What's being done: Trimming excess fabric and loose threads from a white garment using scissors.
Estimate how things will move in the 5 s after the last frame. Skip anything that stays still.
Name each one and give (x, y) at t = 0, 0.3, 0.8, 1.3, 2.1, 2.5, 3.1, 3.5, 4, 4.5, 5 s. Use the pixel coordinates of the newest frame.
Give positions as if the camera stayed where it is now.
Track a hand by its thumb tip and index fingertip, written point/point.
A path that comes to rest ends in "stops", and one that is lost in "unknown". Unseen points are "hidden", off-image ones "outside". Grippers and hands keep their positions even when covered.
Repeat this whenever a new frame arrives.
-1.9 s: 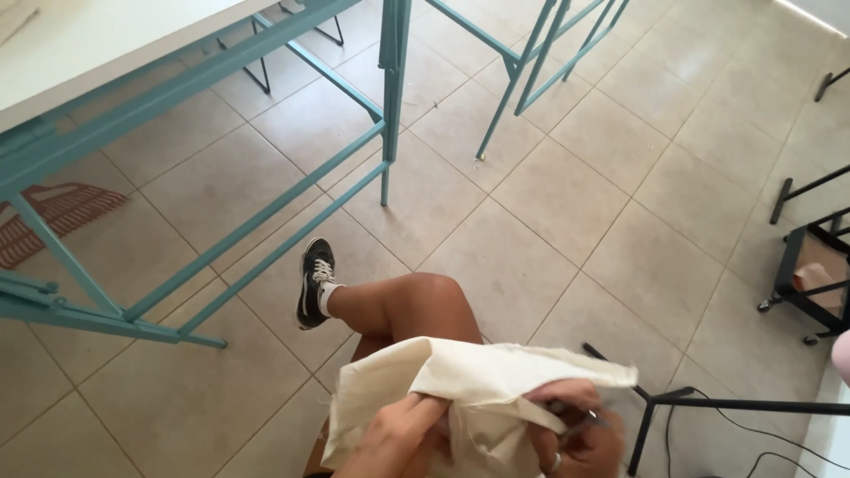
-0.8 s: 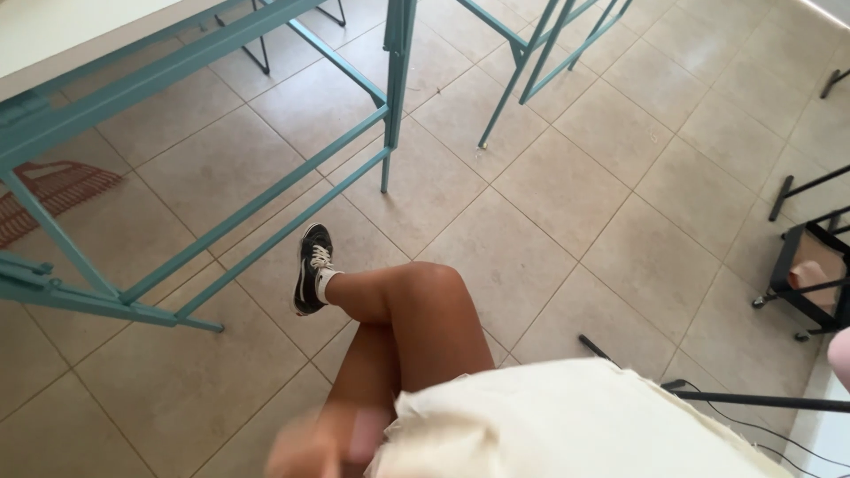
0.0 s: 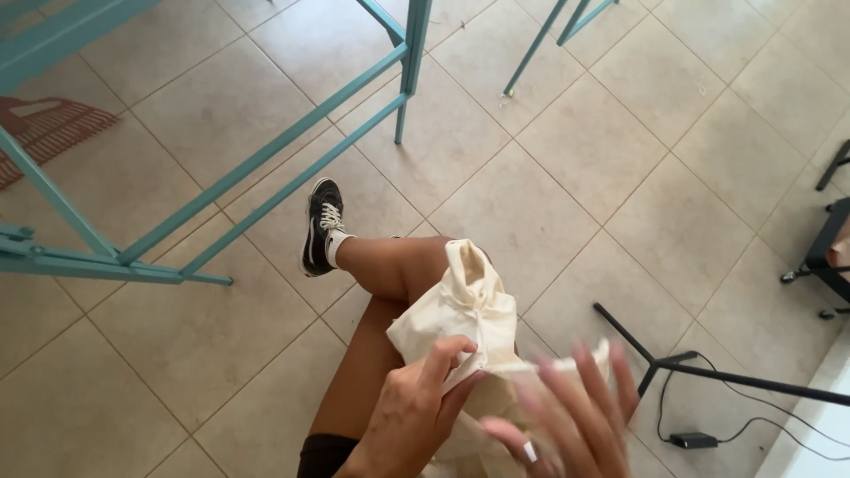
off-white fabric garment: (465, 345) (467, 360) (488, 379) (502, 369) (497, 369) (487, 372) (489, 389) (500, 370) (498, 370) (498, 365) (496, 405)
small metal scissors: hidden (561, 408) (554, 352) (516, 446) (524, 444) (556, 426) (564, 390) (513, 444) (514, 430) (521, 424) (572, 375)
left hand: (479, 374)/(469, 354) (474, 397)/(464, 389) (471, 397)/(468, 391) (481, 403)/(482, 388) (481, 404)/(493, 398) (478, 399)/(473, 398) (482, 398)/(478, 392) (483, 390)/(486, 382) (484, 391)/(491, 388) (489, 398)/(493, 396) (443, 395)/(446, 398)
right hand: (479, 424)/(524, 393) (504, 385)/(518, 381) (522, 350)/(554, 314) outside/(500, 448) outside/(508, 474) (497, 404)/(520, 405) (515, 380)/(529, 370) (481, 466)/(523, 452) (478, 454)/(516, 429) (492, 456)/(528, 443) (526, 380)/(538, 375)

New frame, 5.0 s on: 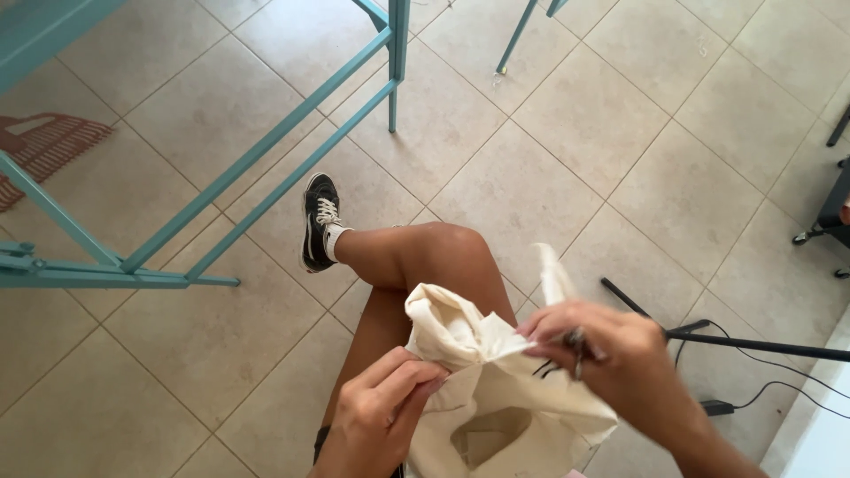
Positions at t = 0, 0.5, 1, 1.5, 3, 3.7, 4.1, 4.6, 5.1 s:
off-white fabric garment: (494, 385) (499, 375) (509, 351) (514, 352) (487, 349) (480, 425) (481, 421) (489, 430) (473, 408)
small metal scissors: (568, 351) (548, 342) (508, 416) (517, 420) (516, 429) (535, 342) (521, 395) (516, 387) (507, 341)
left hand: (441, 378)/(444, 381) (474, 390)/(471, 392) (469, 380)/(473, 380) (475, 386)/(480, 389) (468, 375)/(454, 377) (437, 384)/(449, 380) (473, 444)/(451, 450) (486, 450)/(457, 459) (476, 432)/(453, 429)
right hand: (523, 359)/(534, 352) (515, 333)/(538, 318) (473, 454)/(505, 422) (479, 467)/(498, 443) (492, 393)/(491, 388) (500, 370)/(495, 354) (476, 411)/(479, 391) (474, 408)/(481, 372) (477, 371)/(482, 321)

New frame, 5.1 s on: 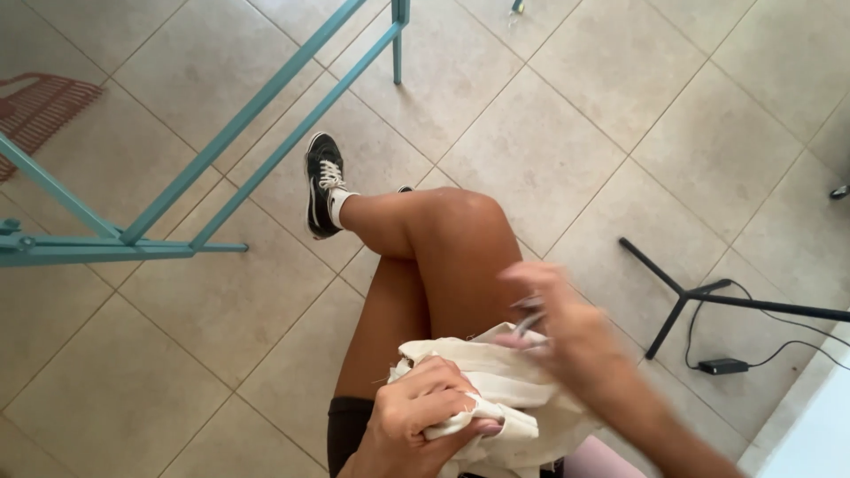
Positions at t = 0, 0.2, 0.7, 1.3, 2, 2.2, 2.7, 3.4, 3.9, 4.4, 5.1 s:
off-white fabric garment: (494, 396) (488, 385) (504, 369) (506, 366) (515, 367) (516, 367) stops
small metal scissors: (529, 316) (589, 414) (533, 455) (527, 451) (535, 458) (537, 457) (550, 464) (545, 466) (541, 465) (544, 467) (528, 454)
left hand: (498, 423)/(472, 417) (494, 409)/(471, 417) (482, 409)/(468, 419) (486, 415)/(471, 424) (486, 416)/(481, 422) (488, 417)/(482, 423) (488, 428)/(483, 435) (493, 429)/(483, 433) (485, 419)/(482, 432) stops
right hand: (495, 347)/(501, 295) (541, 432)/(558, 391) (533, 476)/(549, 454) (527, 471)/(542, 450) outside/(557, 468) outside/(550, 474) outside outside outside outside outside/(537, 470)

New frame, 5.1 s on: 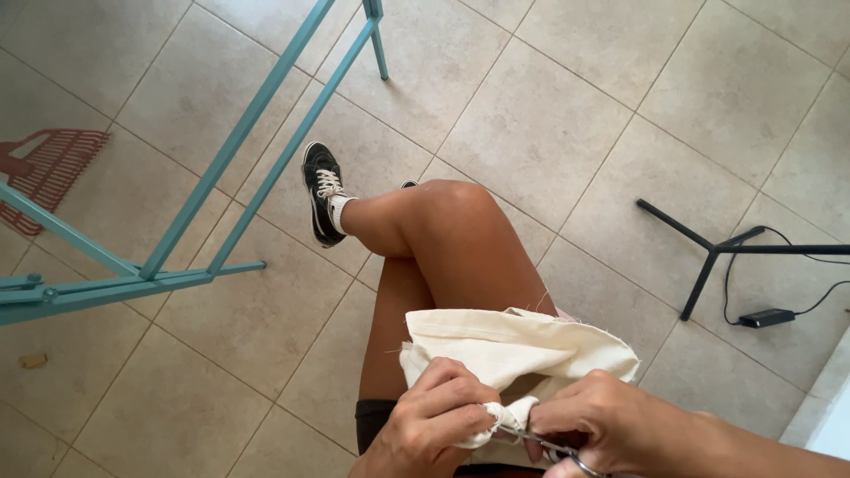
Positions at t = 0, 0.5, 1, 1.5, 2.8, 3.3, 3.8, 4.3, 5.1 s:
off-white fabric garment: (515, 365) (498, 381) (463, 403) (496, 398) (518, 408) (490, 373) (498, 367) (499, 366) (509, 367)
small metal scissors: (542, 442) (582, 388) (514, 383) (543, 383) (501, 360) (561, 412) (523, 427) (516, 423) (529, 427)
left hand: (487, 416)/(484, 428) (502, 442)/(469, 433) (453, 448)/(432, 442) (510, 454)/(491, 446) (514, 456)/(502, 451) (478, 409)/(450, 423) (477, 410)/(450, 421) (485, 419)/(446, 437) (499, 425)/(454, 446)
right hand: (539, 476)/(551, 458) (536, 431)/(481, 363) (480, 426)/(491, 399) (515, 440)/(508, 390) (491, 399)/(477, 358) (527, 446)/(524, 382) (521, 461)/(514, 412) (520, 439)/(515, 406) (526, 449)/(531, 419)

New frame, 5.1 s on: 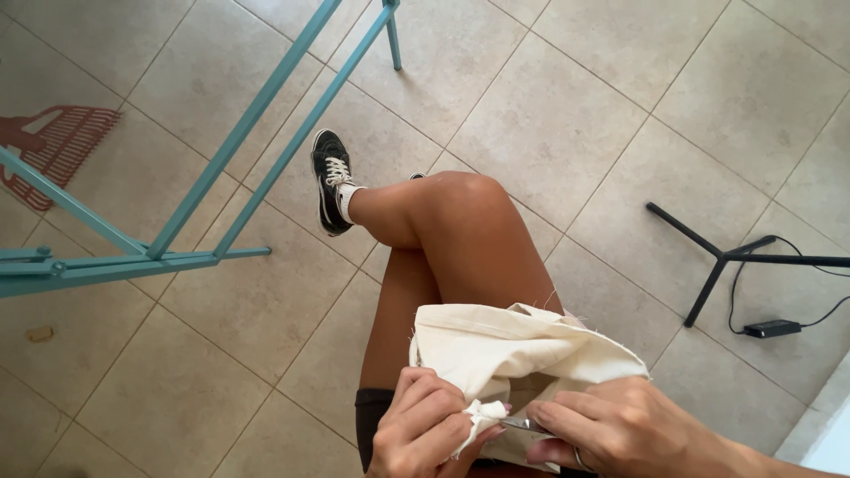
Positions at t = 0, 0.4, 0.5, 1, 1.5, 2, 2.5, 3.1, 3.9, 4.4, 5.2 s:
off-white fabric garment: (515, 365) (517, 367) (516, 368) (505, 397) (476, 445) (477, 439) (473, 436) (484, 424) (458, 399) (440, 376) (453, 323)
small metal scissors: (531, 426) (534, 430) (535, 432) (551, 453) outside outside outside outside (551, 270) (469, 252) (588, 209)
left hand: (503, 423)/(456, 441) (510, 428)/(463, 446) (510, 430)/(463, 448) (511, 465)/outside outside outside outside outside (329, 419)/(343, 425) (307, 333)/(332, 337) (396, 352)/(427, 296)
right hand: (528, 448)/(534, 418) (532, 449)/(536, 421) (537, 453)/(544, 425) outside/(552, 449) outside outside outside outside (498, 302)/(523, 278) (462, 285)/(448, 233) (509, 212)/(517, 201)

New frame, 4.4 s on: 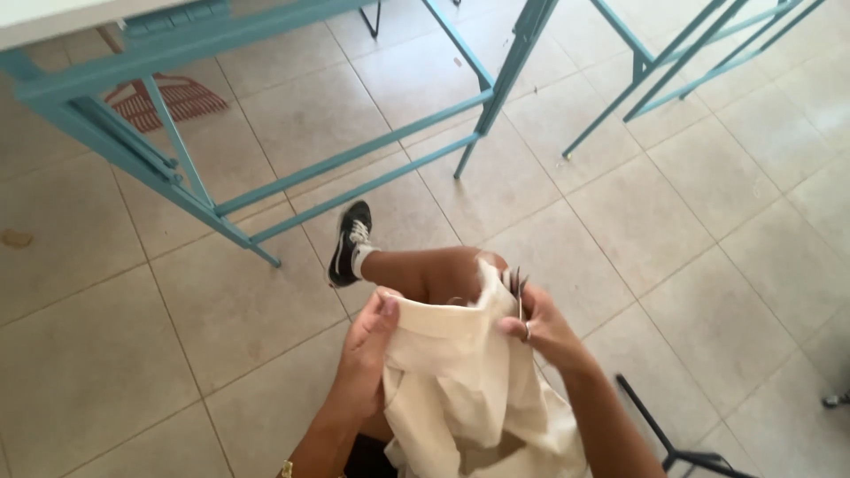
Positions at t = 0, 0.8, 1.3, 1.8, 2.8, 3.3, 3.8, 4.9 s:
off-white fabric garment: (465, 385) (485, 352) (501, 344) (488, 359) (486, 341) (489, 368) (493, 352) (478, 305)
small metal scissors: (519, 303) (631, 293) (620, 310) (551, 358) (499, 384) (526, 313) (634, 308) (564, 436)
left hand: (390, 299)/(398, 315) (434, 354)/(467, 327) (440, 363)/(438, 284) (434, 381)/(451, 350) (400, 320)/(445, 332) (421, 288)/(451, 247) (406, 295)/(427, 274) (476, 406)/(472, 413)
right hand: (510, 321)/(503, 287) (576, 275)/(579, 274) (576, 290)/(571, 284) (522, 345)/(526, 332) (488, 437)/(467, 410) (526, 377)/(499, 293) (581, 312)/(594, 286) (552, 409)/(550, 405)

